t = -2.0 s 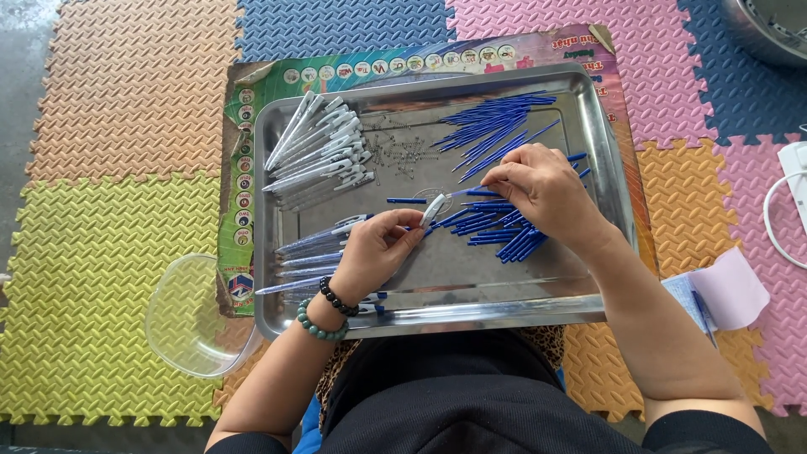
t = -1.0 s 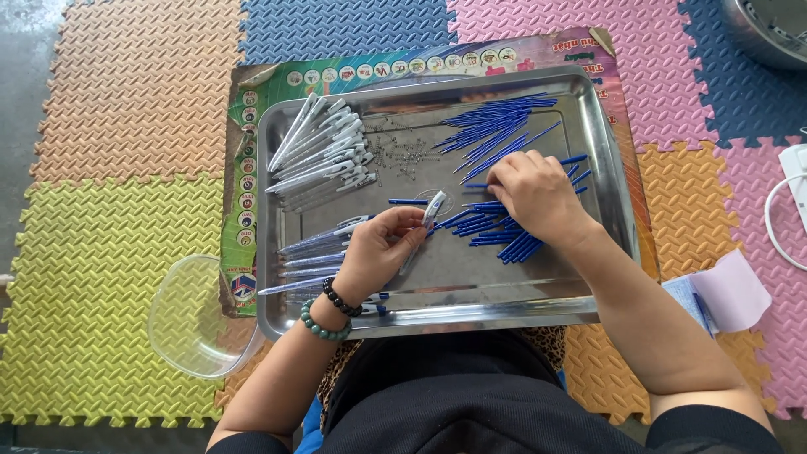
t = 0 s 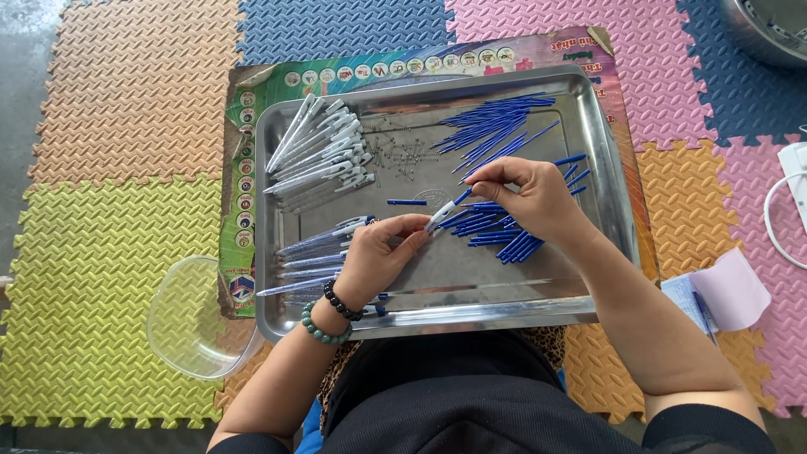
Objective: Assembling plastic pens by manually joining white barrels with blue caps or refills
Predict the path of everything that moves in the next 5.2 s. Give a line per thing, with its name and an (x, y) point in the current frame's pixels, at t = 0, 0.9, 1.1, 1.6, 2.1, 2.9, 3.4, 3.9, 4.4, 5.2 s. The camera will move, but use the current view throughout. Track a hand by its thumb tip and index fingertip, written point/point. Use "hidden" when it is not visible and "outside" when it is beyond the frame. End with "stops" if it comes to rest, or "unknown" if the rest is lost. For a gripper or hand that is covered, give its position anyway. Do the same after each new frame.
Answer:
white and clear pen barrel: (419, 233) (421, 230) (421, 229) (420, 229) (398, 223) (297, 219) stops
white and clear pen barrel: hidden hidden hidden hidden hidden hidden (380, 189) (401, 209) (405, 215) (416, 219)
small metal spring: hidden hidden hidden hidden hidden hidden (441, 166) (442, 206) (443, 171) (438, 178)
left hand: (426, 236)/(432, 214) (421, 234)/(428, 216) (418, 233)/(426, 214) (420, 235)/(426, 217) (397, 228)/(407, 211) (309, 193)/(315, 179) (384, 202)/(389, 179) (402, 216)/(400, 192) (409, 224)/(414, 199) (417, 230)/(427, 206)
right hand: (479, 187)/(469, 181) (470, 201)/(455, 197) (465, 199)/(457, 201) (460, 195)/(464, 218) (453, 186)/(457, 223) (423, 180)/(417, 169) (444, 166)/(443, 163) (444, 205)/(448, 200) (448, 169)/(442, 162) (445, 179)/(446, 169)

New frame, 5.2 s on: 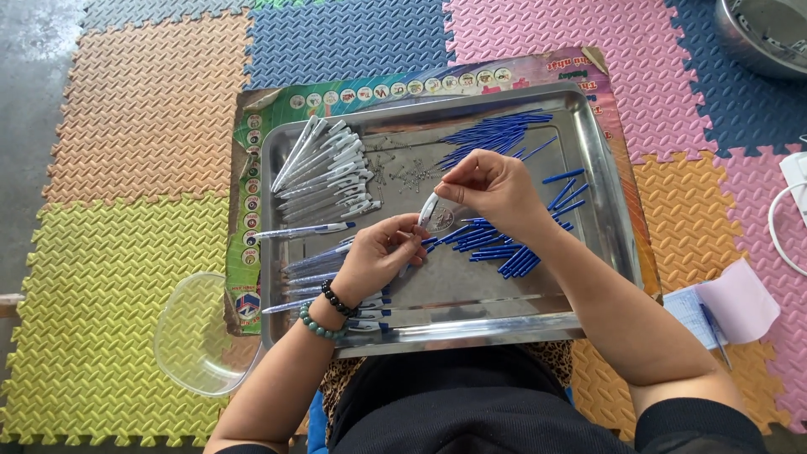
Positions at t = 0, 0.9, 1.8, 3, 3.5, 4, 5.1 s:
white and clear pen barrel: (416, 231) (408, 229) (413, 233) (397, 218) (409, 229) stops
short blue pen plunger: (408, 217) (408, 217) hidden (431, 174) (445, 184) (447, 191) (445, 202)
thin blue ink refill: hidden (478, 170) (455, 181) hidden hidden hidden hidden
left hand: (417, 241)/(426, 218) (409, 237)/(415, 208) (413, 245)/(421, 216) (398, 226)/(398, 197) (409, 234)/(416, 206) (410, 235)/(420, 208) (412, 239)/(422, 216)
right hand: (443, 191)/(444, 182) (493, 160)/(490, 161) (471, 162)/(463, 151) (449, 177)/(444, 172) (459, 170)/(451, 168) (462, 181)/(453, 177) (446, 186)/(446, 199)

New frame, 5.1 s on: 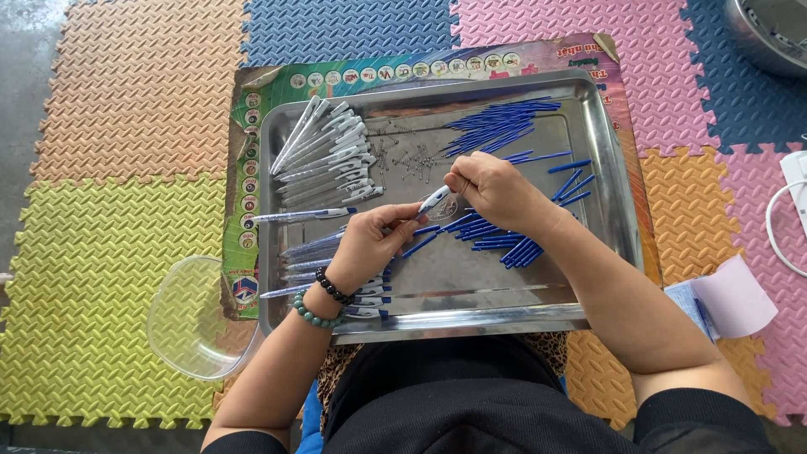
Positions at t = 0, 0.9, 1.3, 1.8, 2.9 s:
white and clear pen barrel: (412, 217) (415, 217) (413, 218) (310, 213) hidden
left hand: (413, 227)/(423, 204) (417, 223)/(425, 200) (413, 227)/(424, 206) (301, 221)/(318, 210) (345, 202)/(348, 188)
right hand: (448, 173)/(448, 186) (450, 167)/(455, 198) (449, 167)/(454, 202) (458, 156)/(459, 177) (448, 169)/(441, 161)

